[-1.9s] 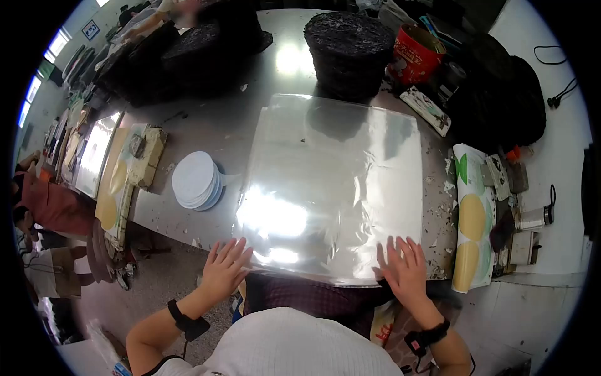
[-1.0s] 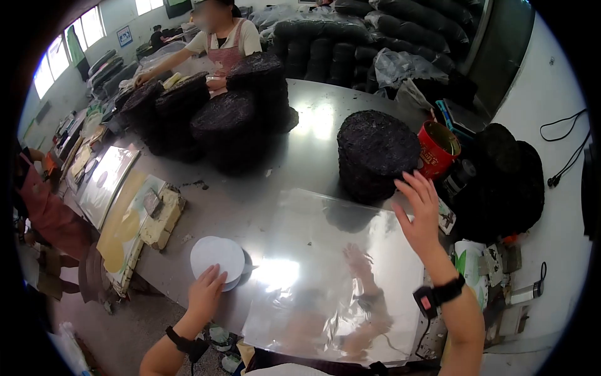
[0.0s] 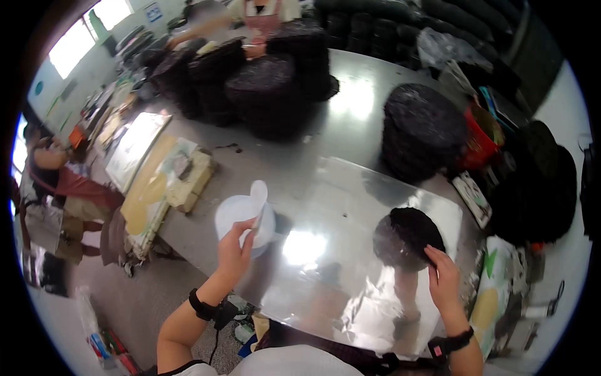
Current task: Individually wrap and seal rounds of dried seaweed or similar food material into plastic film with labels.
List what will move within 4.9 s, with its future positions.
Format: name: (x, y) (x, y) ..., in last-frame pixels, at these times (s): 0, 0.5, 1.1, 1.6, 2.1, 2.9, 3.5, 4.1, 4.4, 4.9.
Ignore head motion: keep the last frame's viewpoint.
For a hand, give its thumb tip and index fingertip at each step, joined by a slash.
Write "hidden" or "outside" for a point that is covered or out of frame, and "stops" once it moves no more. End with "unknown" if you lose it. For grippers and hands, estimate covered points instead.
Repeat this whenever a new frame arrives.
dark dried seaweed round: (417, 233) (383, 263) (381, 262) (382, 265) (379, 263) (382, 260) (384, 266) stops
clear plastic film sheet: (362, 254) (362, 254) (362, 254) (364, 259) (367, 259) (368, 252) (366, 259) (361, 264) (362, 267) (359, 261)
left hand: (252, 236)/(255, 221) (358, 281)/(363, 262) (360, 289)/(378, 274) (368, 277)/(367, 272) (346, 325)/(355, 294) (371, 282)/(372, 238) (374, 287)/(373, 251) (376, 283)/(385, 252) (388, 271)/(388, 234) (384, 274)/(395, 252)
right hand: (432, 266)/(428, 250) (383, 299)/(382, 283) (409, 337)/(411, 336) (391, 267)/(420, 243) (372, 295)/(390, 273) (363, 284)/(399, 246) (390, 260)/(412, 243) (400, 254)/(407, 248) (394, 262)/(395, 253) (401, 270)/(402, 261)

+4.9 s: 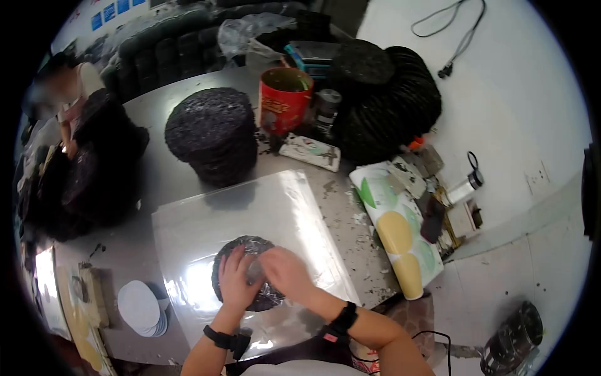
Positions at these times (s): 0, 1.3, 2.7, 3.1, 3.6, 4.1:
round green sticker: (377, 189) (377, 189) (372, 187) (377, 187) (419, 188) (326, 201)
right hand: (263, 269)/(259, 261) (364, 202)/(373, 192) (369, 183)/(374, 185) (382, 181)/(385, 184) (439, 188)/(440, 192) (341, 237)/(337, 216)

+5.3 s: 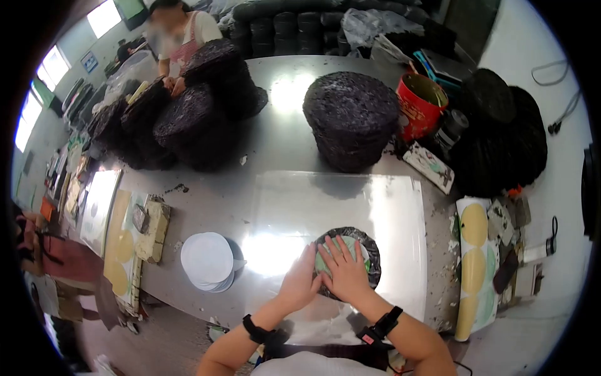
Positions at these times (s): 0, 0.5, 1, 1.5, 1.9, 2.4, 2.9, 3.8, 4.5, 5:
dark dried seaweed round: (344, 263) (362, 273) (342, 287) (251, 305) (161, 346) hidden hidden hidden hidden hidden
dark dried seaweed round: (351, 102) (351, 102) (351, 102) (351, 102) (351, 102) (352, 101) (354, 100) (342, 264) stops
round blue label with white back: hidden (352, 268) (335, 282) (244, 303) (160, 345) hidden hidden hidden hidden hidden
round blue label with white back: hidden hidden (205, 257) (205, 257) (205, 257) (202, 252) (214, 236) hidden hidden hidden
clear plastic film sheet: (344, 263) (362, 273) (342, 287) (251, 305) (161, 346) hidden hidden hidden hidden hidden
left hand: (320, 276)/(313, 246) (342, 310)/(351, 278) (297, 284)/(287, 255) (183, 273)/(181, 263) (215, 288)/(212, 273) (211, 281)/(208, 275) (210, 261)/(211, 248) (331, 297)/(341, 274) (337, 309)/(344, 285) (341, 275)/(336, 268)
right hand: (321, 273)/(321, 246) (372, 276)/(357, 265) (365, 280)/(362, 271) (282, 307)/(278, 294) (311, 251)/(307, 235) (360, 144)/(363, 130) (367, 135)/(372, 128) (357, 304)/(360, 292) (397, 323)/(401, 321) (338, 296)/(370, 264)

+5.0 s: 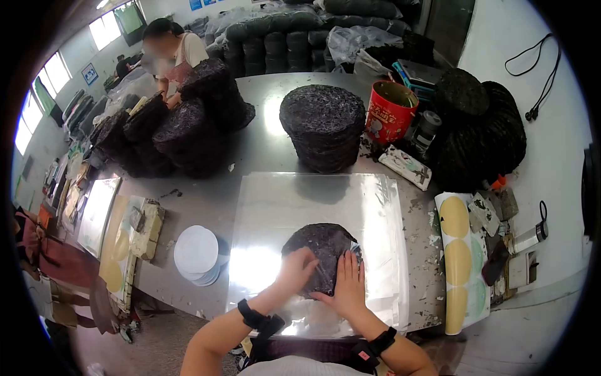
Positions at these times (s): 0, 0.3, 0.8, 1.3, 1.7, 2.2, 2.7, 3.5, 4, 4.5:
clear plastic film sheet: (321, 258) (323, 258) (322, 254) (322, 252) (321, 256) (319, 268) (321, 269) (314, 260) (308, 257) (310, 257)
yellow-backed sticker sheet: (460, 260) (460, 260) (460, 260) (460, 260) (460, 260) (460, 260) (460, 260) (439, 273) (424, 264) (424, 264)
left hand: (318, 266)/(313, 260) (317, 314)/(303, 281) (325, 284)/(312, 257) (325, 271)/(313, 254) (327, 271)/(314, 233) (327, 266)/(317, 236) (328, 262)/(324, 227) (328, 264)/(336, 246) stops
right hand: (316, 287)/(345, 255) (325, 283)/(332, 261) (321, 270)/(336, 248) (320, 262)/(334, 241) (324, 241)/(337, 227) (326, 246)/(330, 239) (324, 257)/(324, 239) (425, 289)/(426, 280) (452, 311)/(461, 306) (455, 310)/(461, 307)

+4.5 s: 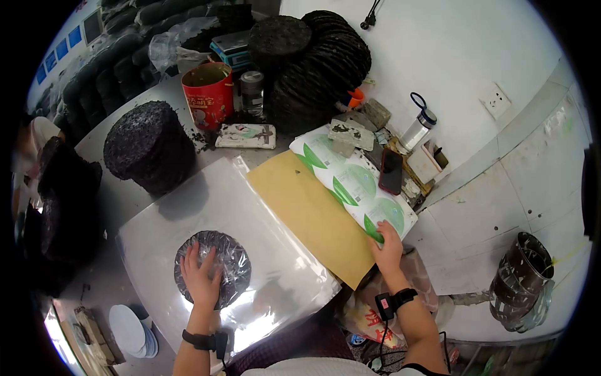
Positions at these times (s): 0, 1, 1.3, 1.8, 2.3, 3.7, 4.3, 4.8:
dark dried seaweed round: (213, 270) (209, 270) (207, 273) (181, 263) (180, 271) (216, 281) hidden hidden
clear plastic film sheet: (213, 270) (209, 270) (207, 273) (181, 263) (180, 271) (216, 281) hidden hidden
round green sticker: (384, 219) (255, 199) (199, 273) hidden hidden hidden hidden hidden
left hand: (220, 269)/(214, 250) (219, 272)/(212, 255) (220, 271)/(203, 255) (206, 277)/(201, 266) (227, 278)/(202, 253) (177, 330)/(163, 312) (147, 345)/(138, 336) (135, 337)/(130, 329)
right hand: (375, 237)/(379, 232) (265, 233)/(266, 208) (213, 293)/(208, 262) (187, 259)/(184, 249) (189, 288)/(179, 261) (242, 267)/(239, 258) (218, 336)/(198, 307) (132, 159)/(133, 151)

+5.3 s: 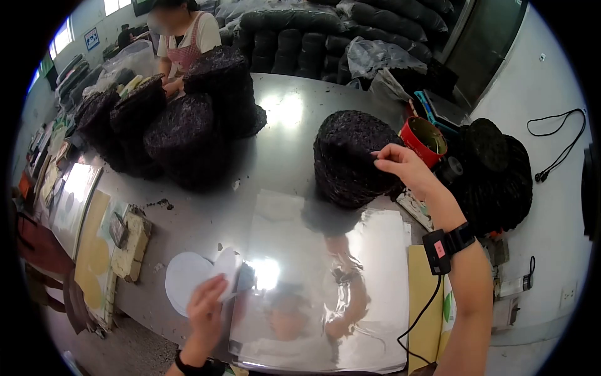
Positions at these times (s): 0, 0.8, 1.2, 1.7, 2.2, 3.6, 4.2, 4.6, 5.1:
dark dried seaweed round: (358, 143) (328, 288) stops
left hand: (223, 299)/(226, 282) (327, 322)/(337, 301) (332, 321)/(343, 304) (333, 326)/(327, 319) (326, 342)/(319, 317) (336, 299)/(337, 269) (338, 292)/(331, 272) (341, 287)/(340, 264) (342, 292)/(340, 264)
right hand: (377, 163)/(376, 163) (360, 301)/(358, 297) (385, 361)/(385, 356) (359, 297)/(364, 291) (335, 319)/(340, 299) (350, 273)/(356, 264) (342, 283)/(345, 276) (341, 275)/(344, 258) (348, 293)/(351, 272)

